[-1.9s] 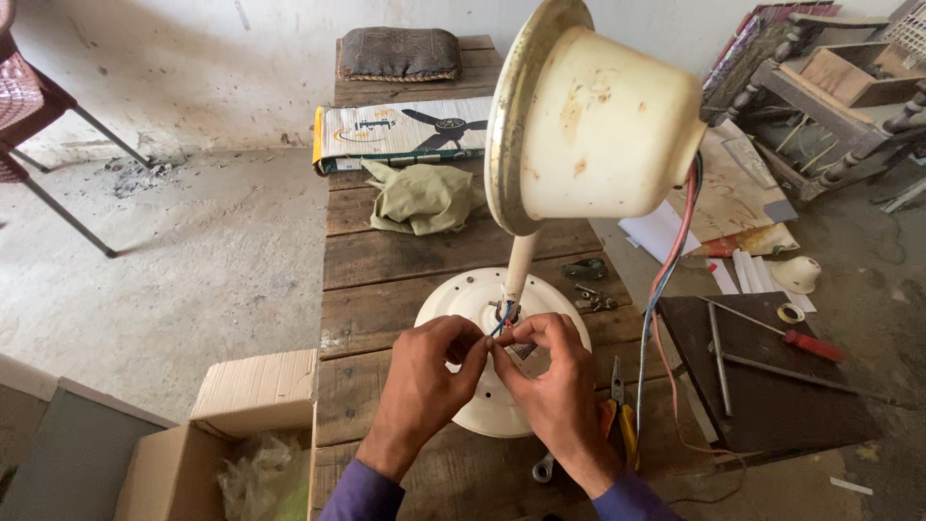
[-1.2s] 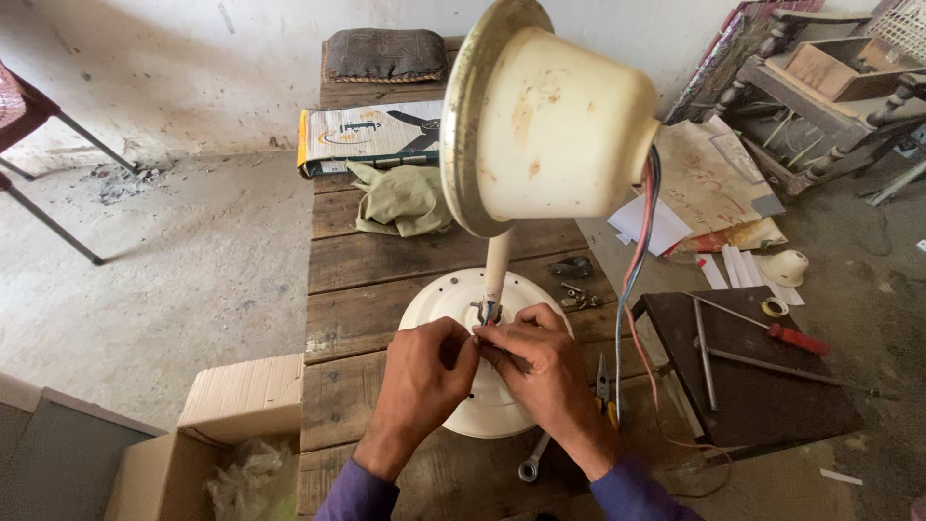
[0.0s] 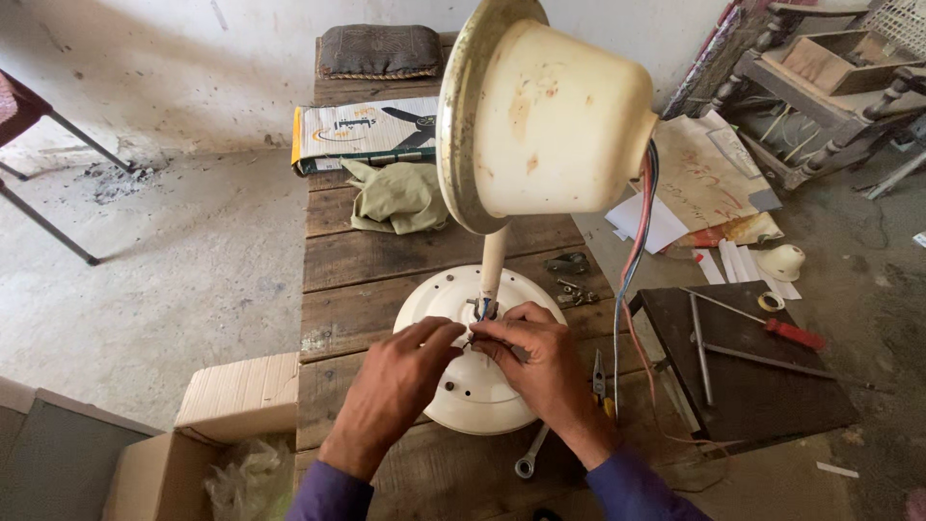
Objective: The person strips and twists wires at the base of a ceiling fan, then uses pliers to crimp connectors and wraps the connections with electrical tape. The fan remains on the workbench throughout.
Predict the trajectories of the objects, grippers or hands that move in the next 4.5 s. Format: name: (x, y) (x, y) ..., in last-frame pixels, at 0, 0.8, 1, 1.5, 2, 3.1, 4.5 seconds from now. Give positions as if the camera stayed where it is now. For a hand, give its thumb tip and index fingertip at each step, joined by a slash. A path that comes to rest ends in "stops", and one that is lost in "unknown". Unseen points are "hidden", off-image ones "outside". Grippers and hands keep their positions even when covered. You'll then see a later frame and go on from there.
left hand: (457, 352)/(458, 327) (466, 345)/(460, 346) (466, 342)/(467, 353) (458, 355)/(446, 346) (455, 365)/(458, 344) (469, 355)/(460, 339) (484, 353)/(474, 342)
right hand: (478, 346)/(473, 322) (489, 345)/(476, 320) (485, 343)/(476, 322) (484, 342)/(473, 322) (484, 338)/(476, 318) (489, 343)/(476, 322) (558, 346)/(582, 312)

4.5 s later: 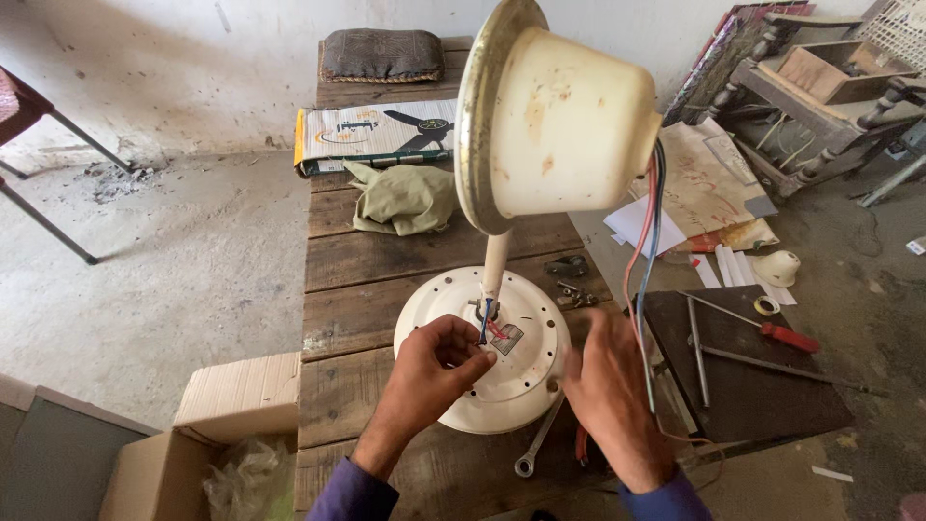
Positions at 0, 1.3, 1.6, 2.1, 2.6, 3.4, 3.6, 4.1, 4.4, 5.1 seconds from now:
needle-nose pliers with red and yellow handles: (582, 434) (502, 425) (492, 402) (516, 392) (511, 398) (533, 375) (522, 381) (501, 393) (534, 379) (570, 382)
left hand: (492, 356)/(482, 346) (482, 338)/(489, 330) (483, 339)/(491, 334) (484, 338)/(492, 332) (485, 339)/(492, 330) (483, 346)/(490, 333) (482, 340)/(490, 332) (484, 341)/(491, 331) (487, 338)/(493, 331) (499, 327)/(496, 328)
right hand: (563, 351)/(586, 318) (509, 439)/(471, 447) (506, 407)/(466, 409) (525, 404)/(506, 433) (521, 401)/(489, 424) (541, 385)/(541, 417) (527, 389)/(515, 417) (518, 391)/(480, 417) (548, 369)/(524, 415) (565, 413)/(584, 335)

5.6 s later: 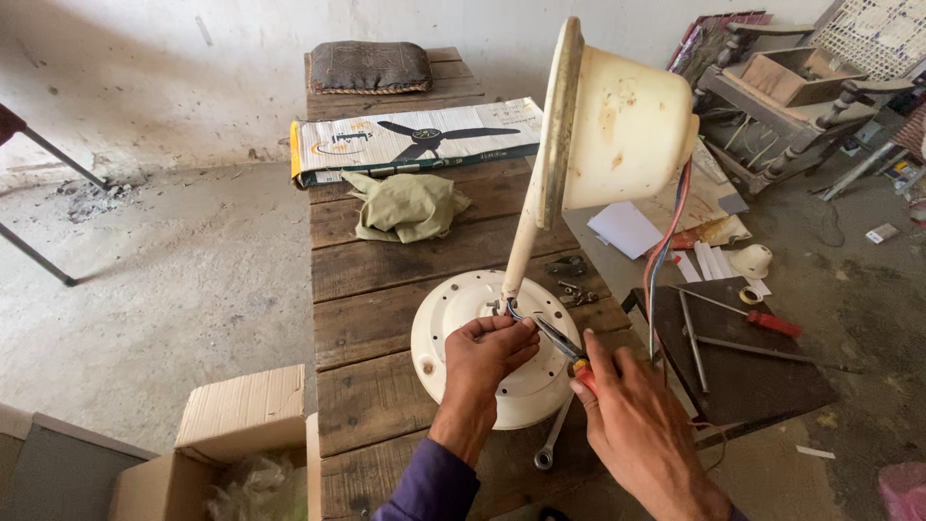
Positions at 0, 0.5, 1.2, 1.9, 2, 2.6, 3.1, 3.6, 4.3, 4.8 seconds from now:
left hand: (524, 320)/(515, 321) (527, 326)/(510, 320) (519, 331)/(511, 326) (520, 335)/(525, 329) (520, 336)/(523, 329) (521, 338)/(524, 330) (526, 339)/(526, 330) (527, 333)/(528, 331) (519, 329)/(525, 329) (516, 328)/(525, 337)
right hand: (580, 390)/(592, 336) (585, 372)/(572, 393) (603, 356)/(566, 388) (602, 363)/(563, 392) (600, 371)/(555, 398) (575, 389)/(584, 375) (588, 377)/(587, 386) (586, 376)/(583, 383) (570, 387)/(572, 381) (570, 385)/(570, 355)

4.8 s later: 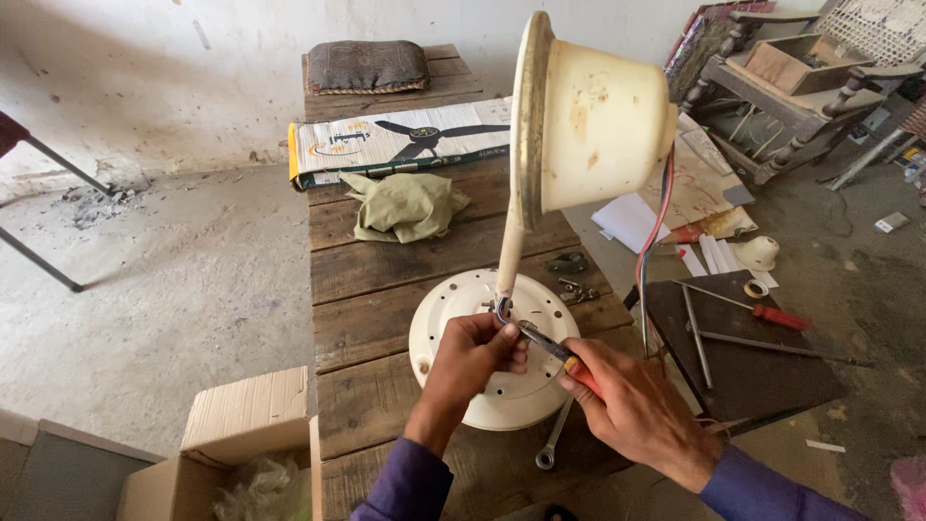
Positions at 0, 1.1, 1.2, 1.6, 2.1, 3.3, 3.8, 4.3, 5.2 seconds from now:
needle-nose pliers with red and yellow handles: (570, 360) (562, 386) (562, 385) (562, 383) (572, 357) (547, 394) (570, 375) (579, 358) (533, 394)
right hand: (570, 383)/(570, 352) (573, 400)/(558, 401) (568, 396)/(558, 401) (552, 401)/(559, 409) (584, 359)/(578, 333) (564, 385)/(511, 421) (565, 393)/(577, 402) (599, 384)/(586, 355) (547, 392)/(500, 421)

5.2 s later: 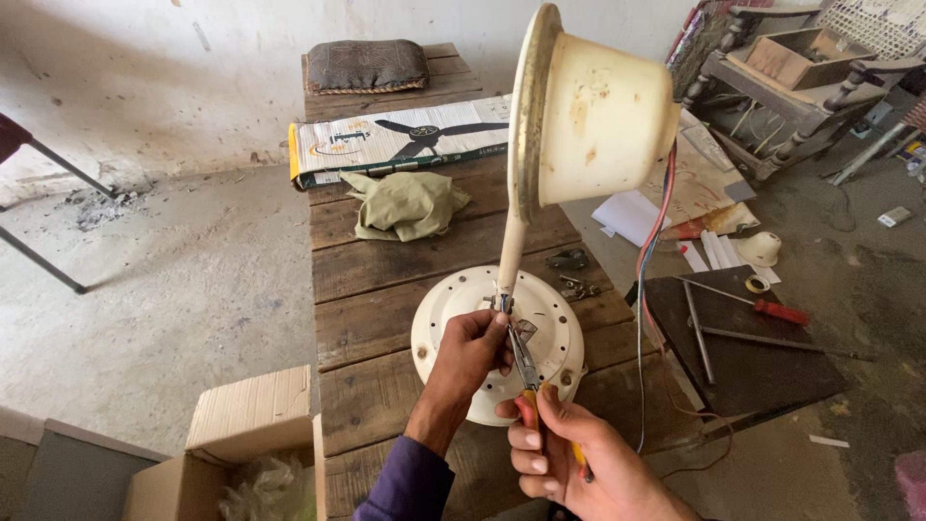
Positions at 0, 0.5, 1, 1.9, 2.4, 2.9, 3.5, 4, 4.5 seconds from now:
needle-nose pliers with red and yellow handles: (535, 389) (569, 376) (579, 352) (523, 389) (570, 369) (584, 379) (596, 346) (592, 360) hidden
left hand: (506, 313)/(519, 333) (510, 318)/(519, 338) (509, 320)/(519, 336) (504, 310)/(521, 330) (511, 315)/(521, 336) (505, 312)/(516, 336) (524, 340)/(522, 334) stops
right hand: (549, 387)/(503, 416) (564, 392)/(574, 402) (584, 372)/(591, 356) (536, 388)/(489, 406) (556, 381)/(575, 381) (579, 399)/(604, 414) (589, 350)/(596, 358) (588, 365)/(595, 378) (600, 356)/(615, 328)

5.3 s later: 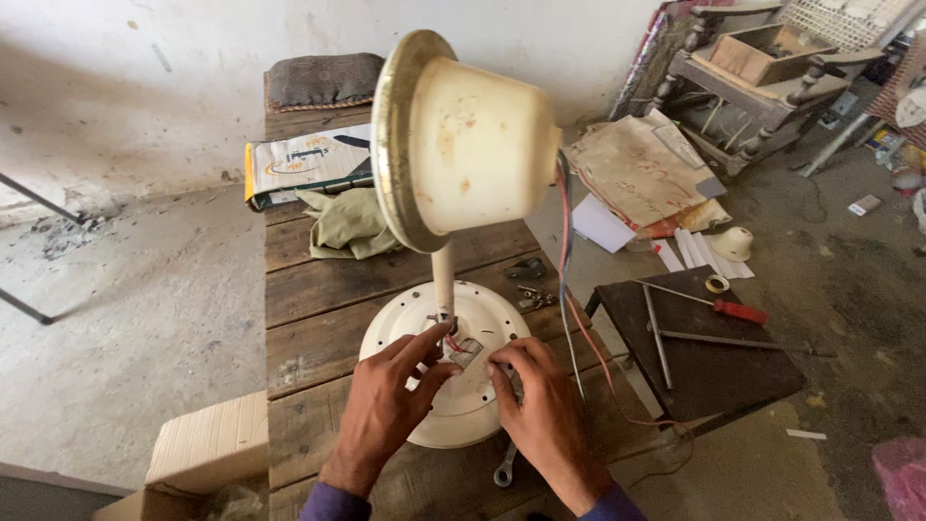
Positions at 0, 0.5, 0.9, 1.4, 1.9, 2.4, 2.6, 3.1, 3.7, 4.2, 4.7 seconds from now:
small roll of yellow tape: (716, 284) (716, 284) (716, 284) (716, 284) (716, 284) (709, 283) (712, 284) (710, 277) (709, 254) (616, 265) (463, 348)
left hand: (455, 370)/(450, 324) (444, 361)/(459, 338) (444, 348)/(457, 335) (489, 355)/(480, 331) (739, 394)/(749, 337) (740, 391)/(715, 317) (748, 393)/(725, 316) (733, 386)/(714, 315) (730, 370)/(724, 316) (589, 392)/(598, 360) (365, 372)/(360, 347)
right hand: (491, 370)/(495, 363) (492, 371)/(497, 362) (493, 375)/(497, 365) (591, 383)/(588, 378) (756, 273)/(761, 267) (719, 290)/(730, 269) (720, 290)/(727, 269) (720, 278)/(726, 275) (726, 251)/(734, 243) (638, 277)/(643, 256) (431, 376)/(439, 352)

